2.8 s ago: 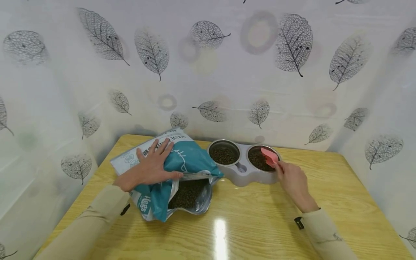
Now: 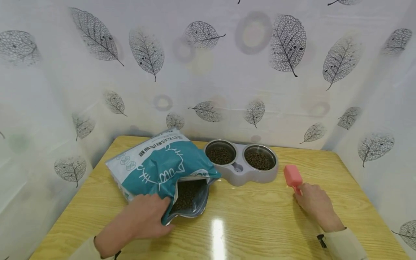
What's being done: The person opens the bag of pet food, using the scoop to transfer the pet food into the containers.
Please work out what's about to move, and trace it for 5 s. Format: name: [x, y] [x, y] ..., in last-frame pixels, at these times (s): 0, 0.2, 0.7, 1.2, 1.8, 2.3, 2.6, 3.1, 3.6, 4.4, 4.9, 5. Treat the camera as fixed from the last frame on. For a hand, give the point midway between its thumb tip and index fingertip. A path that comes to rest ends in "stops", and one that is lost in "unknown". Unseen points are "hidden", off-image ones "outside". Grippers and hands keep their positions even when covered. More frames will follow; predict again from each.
teal and white pet food bag: [162, 172] [162, 172] [162, 172] [162, 172] [161, 164] [142, 147] [140, 143] [141, 145] stops
left hand: [167, 222] [165, 224] [161, 224] [160, 224] [143, 204] [93, 133] [91, 120] [92, 123] [103, 120] [113, 124] [113, 124] [122, 122]
right hand: [299, 196] [292, 190] [223, 179] [214, 177] [211, 157] [188, 108] [177, 103] [176, 106] [172, 106] [166, 110] stops

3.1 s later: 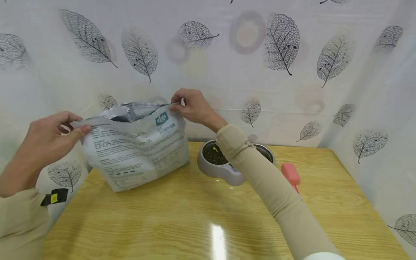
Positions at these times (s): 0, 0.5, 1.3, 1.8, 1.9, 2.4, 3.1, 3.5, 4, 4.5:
left hand: [86, 126] [96, 124] [107, 127] [107, 127] [116, 125] [124, 126] [131, 121] [132, 124] [122, 126] [132, 123]
right hand: [171, 107] [166, 108] [161, 112] [166, 111] [163, 111] [158, 115] [155, 116] [157, 117] [167, 114] [160, 116]

